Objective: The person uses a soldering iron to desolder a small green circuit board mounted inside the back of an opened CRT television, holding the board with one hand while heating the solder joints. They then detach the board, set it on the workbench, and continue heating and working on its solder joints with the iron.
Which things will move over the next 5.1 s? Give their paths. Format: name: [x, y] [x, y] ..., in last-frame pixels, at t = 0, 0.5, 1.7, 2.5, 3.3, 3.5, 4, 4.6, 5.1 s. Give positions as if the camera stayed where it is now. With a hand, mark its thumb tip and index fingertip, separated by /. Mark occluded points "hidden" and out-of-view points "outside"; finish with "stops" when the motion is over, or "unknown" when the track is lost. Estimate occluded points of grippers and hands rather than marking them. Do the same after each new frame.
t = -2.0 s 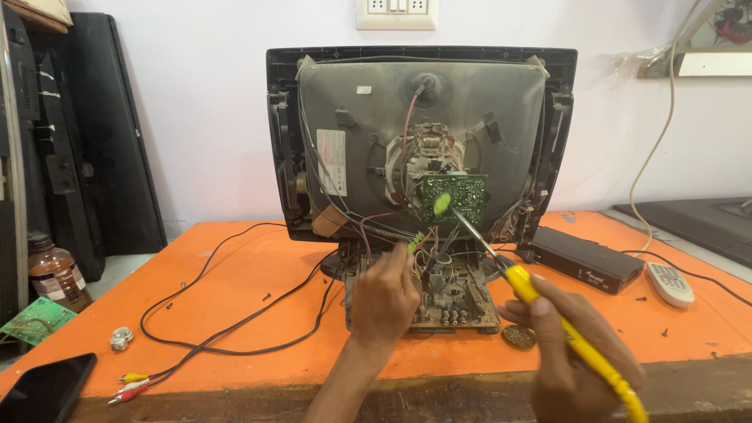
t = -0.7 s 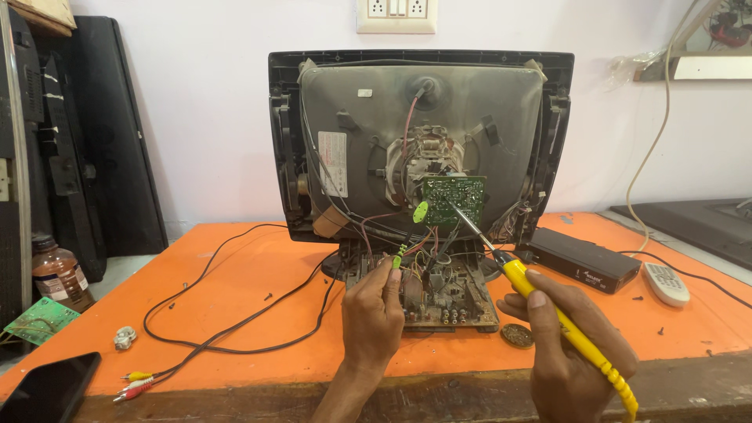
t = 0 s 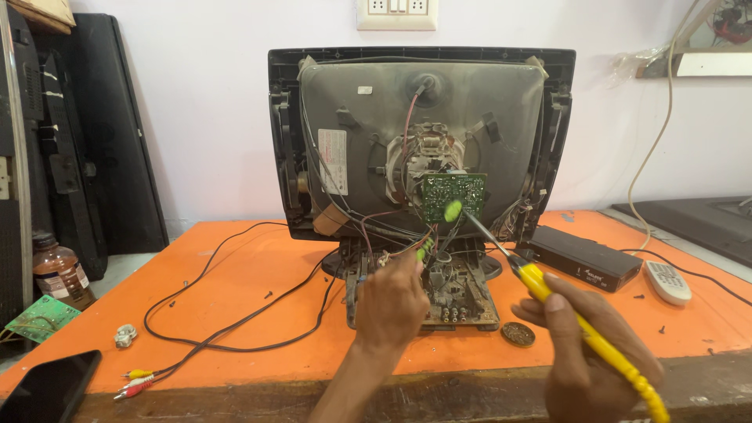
yellow soldering iron: [544, 294] [549, 286] [535, 279] [563, 288] [534, 284] [535, 284] [536, 281] [587, 292] [536, 296]
green and black toothbrush: [422, 253] [415, 258] [403, 250] [434, 272] [404, 258] [404, 258] [406, 242] [424, 271] [392, 258]
left hand: [414, 259]/[415, 253] [410, 268]/[411, 266] [401, 259]/[402, 250] [424, 273]/[424, 274] [400, 268]/[402, 255] [399, 267]/[401, 254] [404, 252]/[401, 240] [417, 276]/[417, 278] [390, 266]/[387, 255]
right hand: [561, 300]/[549, 281] [570, 299]/[558, 276] [547, 286]/[539, 266] [585, 303]/[574, 279] [549, 292]/[540, 270] [552, 290]/[542, 269] [549, 286]/[541, 266] [610, 303]/[594, 281] [553, 300]/[541, 283]

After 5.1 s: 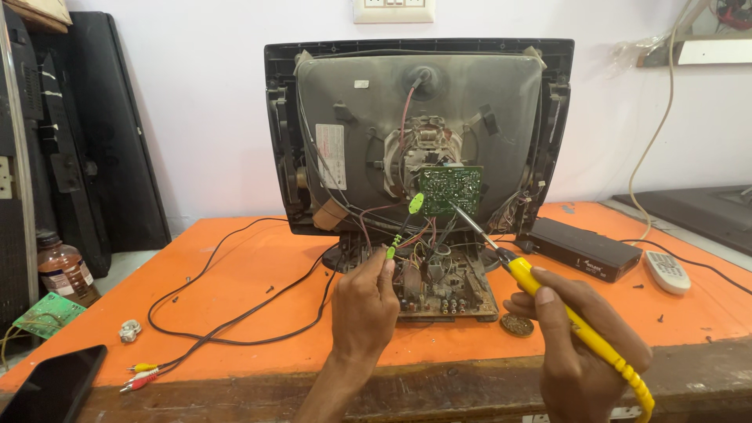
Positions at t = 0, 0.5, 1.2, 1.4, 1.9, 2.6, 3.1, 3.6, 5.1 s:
yellow soldering iron: [533, 287] [525, 283] [519, 274] [518, 273] [519, 274] [518, 271] [559, 276] [534, 278] [527, 269]
green and black toothbrush: [391, 251] [390, 251] [388, 251] [388, 251] [392, 251] [392, 248] [412, 253] [398, 249] [403, 234]
left hand: [389, 260]/[386, 249] [387, 260]/[387, 251] [386, 259]/[387, 254] [387, 260]/[388, 252] [389, 260]/[387, 248] [390, 258]/[388, 246] [408, 257]/[409, 258] [397, 258]/[400, 256] [403, 246]/[402, 236]
right hand: [549, 290]/[538, 274] [540, 289]/[530, 270] [532, 278]/[524, 258] [531, 278]/[523, 259] [531, 279]/[523, 260] [530, 277]/[522, 257] [577, 285]/[564, 262] [552, 285]/[542, 263] [542, 274]/[534, 251]

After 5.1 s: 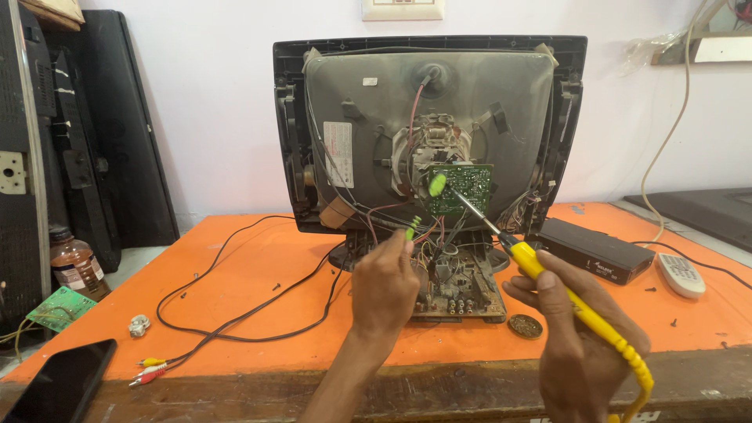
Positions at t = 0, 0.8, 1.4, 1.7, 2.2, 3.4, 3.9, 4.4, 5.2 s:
yellow soldering iron: [537, 270] [528, 286] [522, 283] [524, 283] [603, 298] outside hidden hidden hidden
green and black toothbrush: [410, 233] [392, 246] [393, 248] [401, 244] [442, 298] [377, 343] stops
left hand: [410, 245]/[409, 235] [390, 253]/[395, 252] [393, 255]/[399, 268] [403, 254]/[404, 259] [425, 304]/[427, 302] [332, 350]/[327, 321] [332, 361]/[317, 310] [362, 348]/[345, 296] [380, 338]/[363, 295]
right hand: [552, 275]/[545, 252] [544, 292]/[533, 270] [538, 289]/[528, 269] [541, 289]/[533, 268] [644, 321]/[620, 295] outside unknown

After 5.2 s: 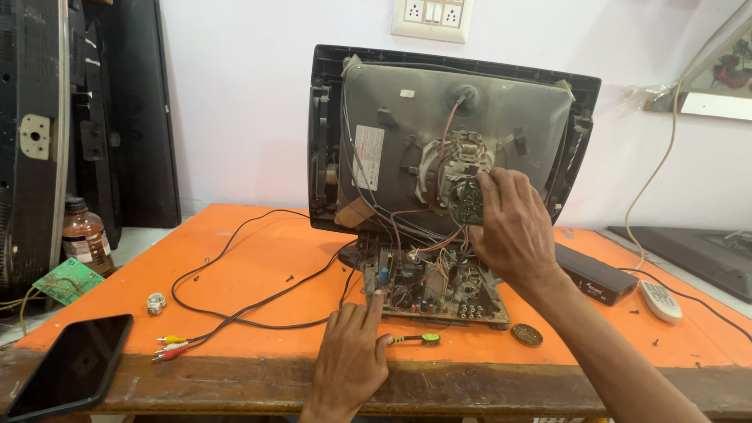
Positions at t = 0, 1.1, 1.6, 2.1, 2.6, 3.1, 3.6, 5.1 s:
left hand: [389, 336]/[375, 294] [390, 338]/[376, 295] [390, 339]/[376, 297] [390, 339]/[376, 297] [391, 339]/[375, 297] [388, 313]/[371, 270] [447, 173]/[442, 176] [451, 167]/[446, 164]

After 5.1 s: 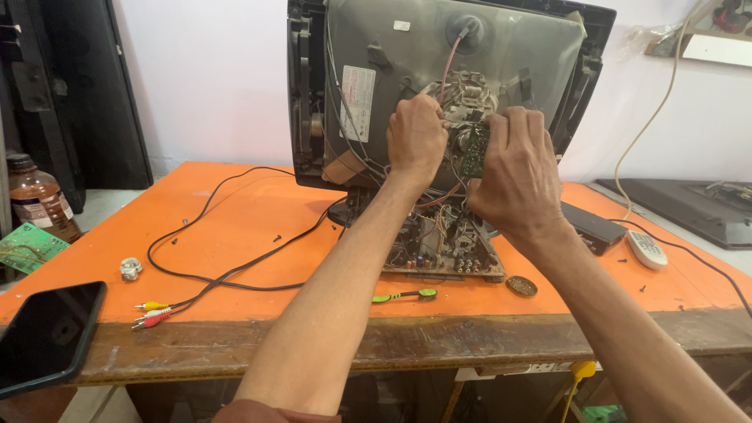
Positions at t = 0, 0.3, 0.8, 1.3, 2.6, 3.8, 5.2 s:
small green CRT socket circuit board: [476, 152] [475, 153] [482, 155] [517, 206] [501, 348] [474, 333] [489, 339]
left hand: [449, 115]/[444, 111] [447, 116]/[443, 114] [446, 115]/[444, 111] [450, 178]/[444, 167] [490, 386]/[486, 308] [477, 368]/[439, 291] [505, 378]/[480, 328]
right hand: [483, 176]/[492, 122] [485, 177]/[493, 123] [480, 173]/[496, 123] [485, 213]/[534, 183] [514, 373]/[523, 337] outside/[511, 422] outside

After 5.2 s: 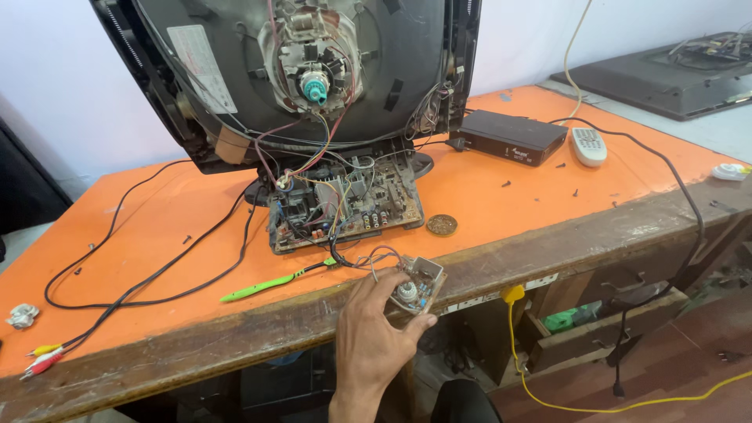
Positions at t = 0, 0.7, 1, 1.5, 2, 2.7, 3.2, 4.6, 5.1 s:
small green CRT socket circuit board: [415, 288] [432, 285] [453, 272] [456, 273] [451, 271] [454, 269] stops
green screwdriver: hidden [471, 362] [481, 343] [485, 328] [486, 336] [479, 309] [475, 299] stops
left hand: [434, 321]/[405, 279] [429, 278]/[417, 282] [433, 279]/[434, 274] [432, 272]/[451, 257] [433, 275]/[451, 264] [445, 278]/[456, 267] [445, 274]/[457, 266] stops
right hand: [512, 410]/[512, 380] [484, 380]/[495, 367] [489, 356]/[502, 349] [495, 345]/[505, 331] [485, 345]/[488, 318] [488, 328]/[486, 310] [482, 314]/[488, 315] [482, 312]/[484, 311] [484, 318]/[489, 313]

